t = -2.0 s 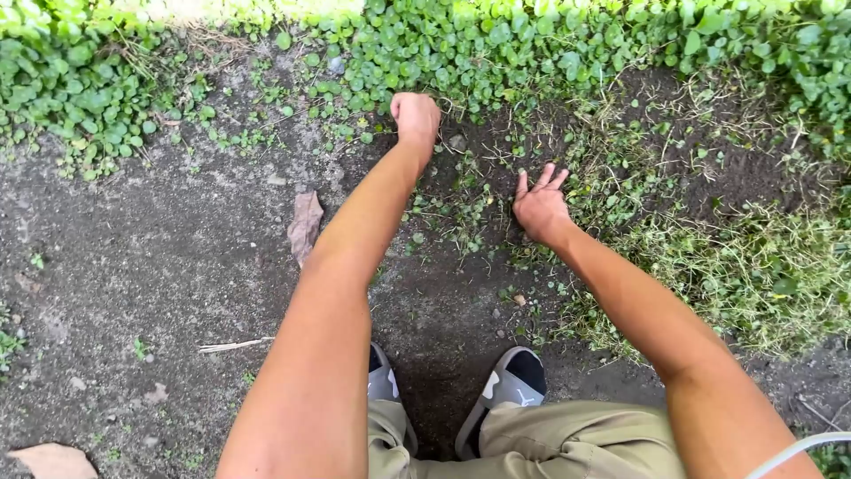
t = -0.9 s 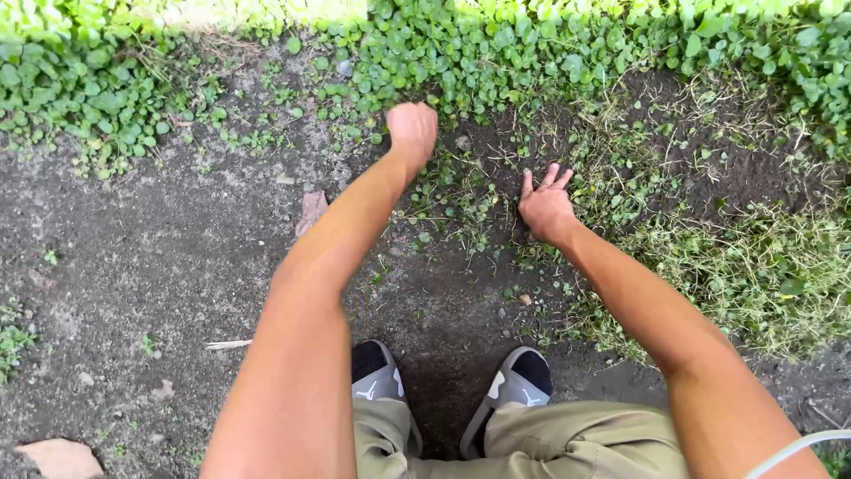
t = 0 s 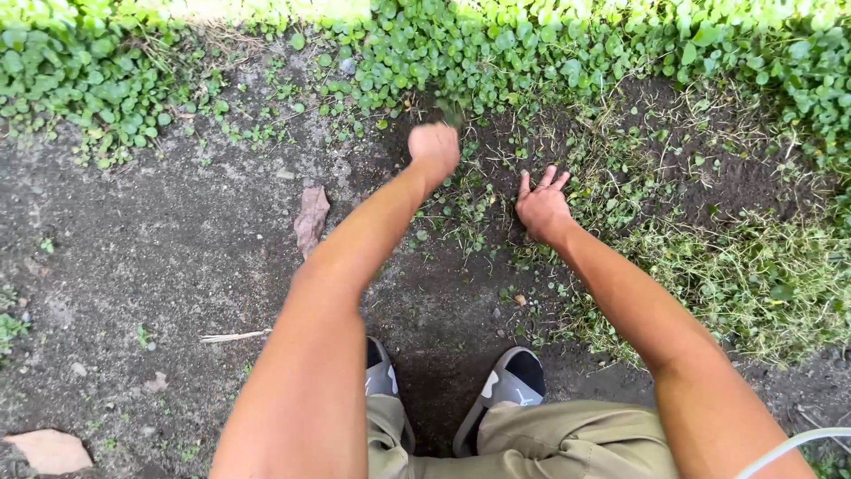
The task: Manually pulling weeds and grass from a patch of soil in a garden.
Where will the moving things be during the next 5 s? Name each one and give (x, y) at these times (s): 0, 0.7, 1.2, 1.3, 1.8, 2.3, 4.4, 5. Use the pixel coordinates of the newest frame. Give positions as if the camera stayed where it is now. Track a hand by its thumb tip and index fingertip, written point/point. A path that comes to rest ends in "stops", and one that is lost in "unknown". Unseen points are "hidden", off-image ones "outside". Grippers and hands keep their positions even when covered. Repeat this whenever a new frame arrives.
clump of green weeds: hidden (451, 107) (477, 157) (463, 138) hidden hidden hidden hidden
left hand: (443, 146)/(442, 155) (449, 126)/(442, 117) (473, 187)/(476, 176) (472, 163)/(471, 138) (451, 177)/(438, 182) (476, 138)/(482, 95) (432, 153)/(423, 163) unknown
right hand: (535, 238)/(531, 178) (535, 225)/(528, 181) (537, 238)/(532, 179) (532, 227)/(527, 179) (540, 212)/(509, 184) (539, 206)/(508, 179) (537, 192)/(514, 169) (536, 191)/(509, 164)

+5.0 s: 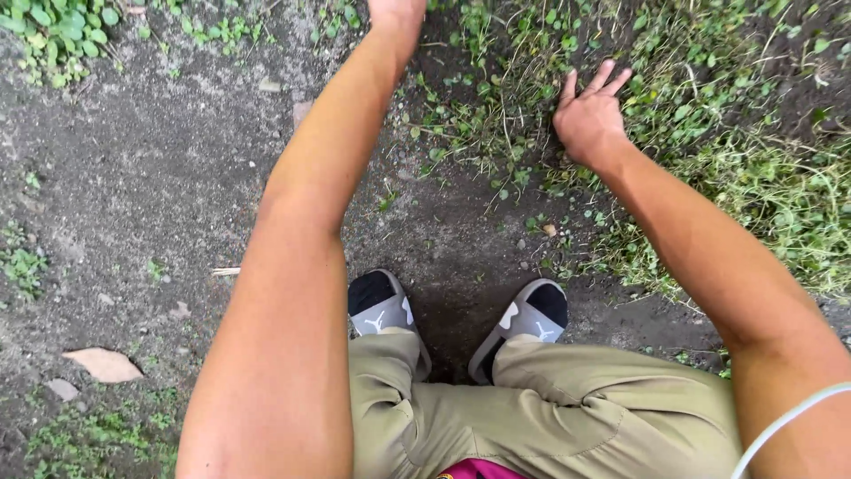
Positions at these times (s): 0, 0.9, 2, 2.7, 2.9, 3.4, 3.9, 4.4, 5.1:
right hand: (603, 112)/(569, 72) (586, 148)/(591, 84) (593, 142)/(589, 112) (509, 12)/outside (522, 10)/(527, 5) (552, 17)/(570, 4) outside/(522, 5) (644, 90)/(705, 9) (642, 82)/(703, 4)

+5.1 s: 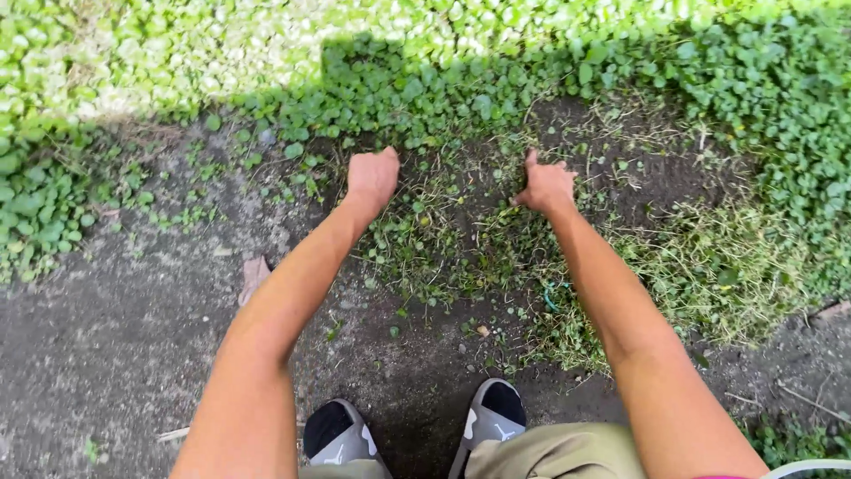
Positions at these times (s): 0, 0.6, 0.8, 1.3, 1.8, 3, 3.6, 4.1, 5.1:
clump of green weeds: (388, 144) (394, 147) (440, 224) hidden hidden hidden hidden hidden hidden
left hand: (385, 178)/(383, 177) (401, 165)/(388, 166) (408, 227)/(403, 230) (391, 203)/(375, 205) (407, 222)/(402, 217) (389, 211)/(379, 193) (438, 274)/(434, 276) (397, 163)/(373, 174) (371, 168)/(353, 164)
right hand: (510, 209)/(530, 158) (516, 209)/(536, 159) (519, 208)/(538, 156) (519, 206)/(532, 162) (502, 217)/(528, 177) (503, 227)/(525, 180) (503, 225)/(527, 177) (499, 232)/(521, 183) (500, 230)/(519, 182)

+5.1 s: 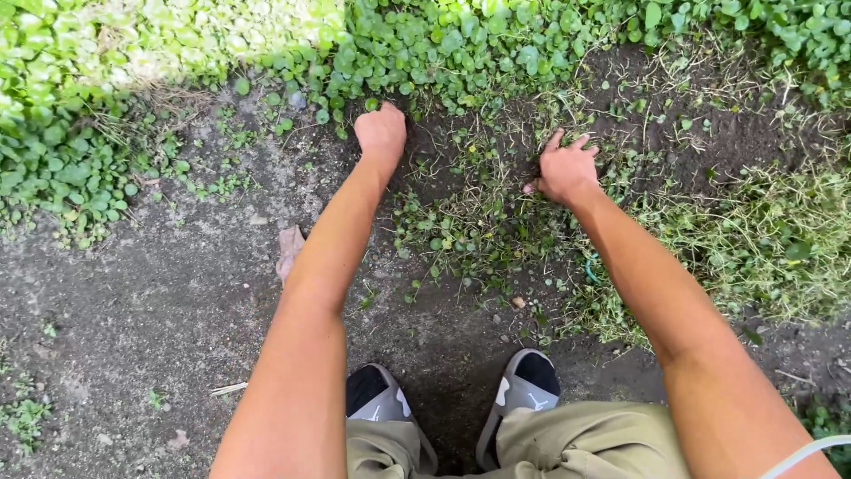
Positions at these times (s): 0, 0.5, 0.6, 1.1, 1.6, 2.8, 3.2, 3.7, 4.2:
left hand: (401, 126)/(382, 122) (408, 147)/(403, 146) (410, 157)/(405, 157) (465, 231)/(453, 216) (408, 119)/(392, 123) (418, 183)/(415, 185) (425, 136)/(404, 137) (399, 138)/(396, 137) (466, 172)/(454, 144)

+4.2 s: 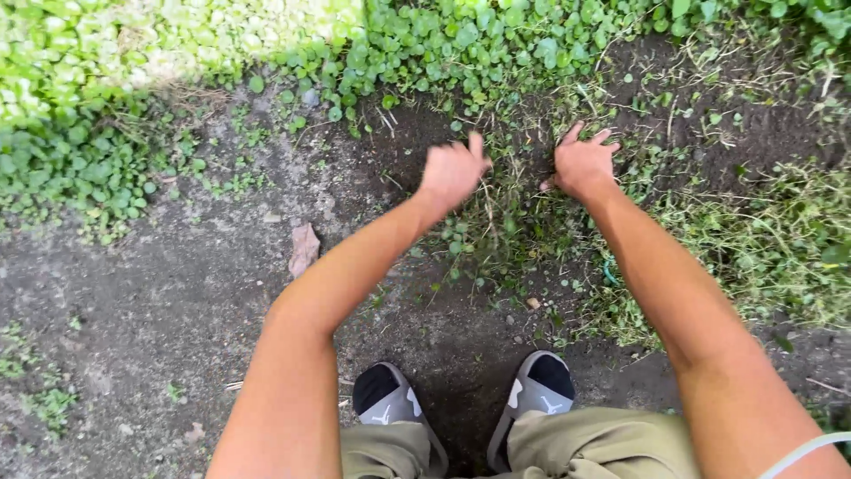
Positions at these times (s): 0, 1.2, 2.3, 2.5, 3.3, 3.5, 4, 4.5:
left hand: (481, 169)/(470, 140) (481, 179)/(474, 177) (479, 238)/(472, 240) (495, 209)/(475, 212) (467, 225)/(457, 227) (484, 177)/(467, 174) (514, 121)/(499, 127) (481, 271)/(470, 270)

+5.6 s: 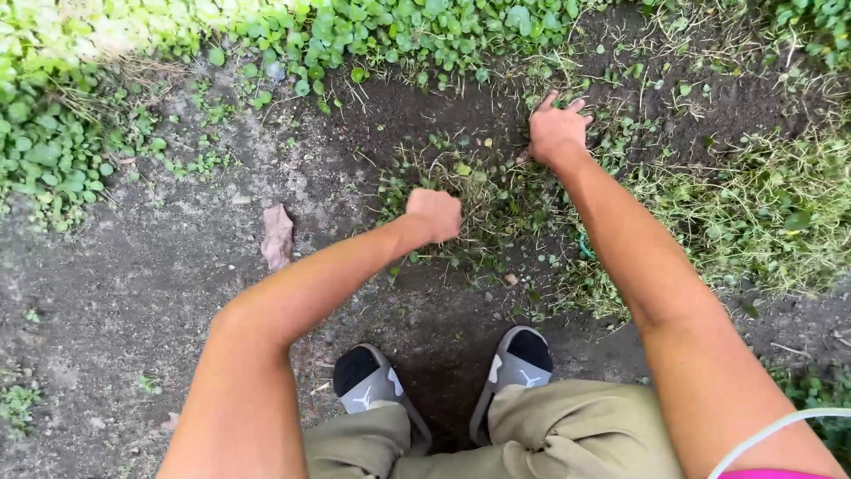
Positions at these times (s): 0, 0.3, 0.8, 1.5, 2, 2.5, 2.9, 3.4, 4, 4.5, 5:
clump of weeds with pale roots: hidden hidden hidden (488, 83) (467, 104) (492, 122) (491, 117) (496, 105) (477, 104) hidden hidden
left hand: (450, 214)/(439, 230) (499, 117)/(485, 93) (489, 90)/(484, 83) (496, 111)/(478, 101) (479, 121)/(472, 107) (475, 138)/(471, 148) (483, 133)/(477, 137) (480, 119)/(481, 110) (454, 114)/(468, 102) (447, 253)/(483, 192) (438, 249)/(472, 196)
right hand: (557, 141)/(551, 96) (555, 139)/(547, 98) (575, 137)/(554, 93) (566, 134)/(551, 100) (559, 134)/(551, 95) (558, 138)/(549, 107) (557, 135)/(547, 96) (548, 140)/(547, 95) (544, 143)/(550, 88) (539, 141)/(549, 91) (498, 72)/(534, 61)

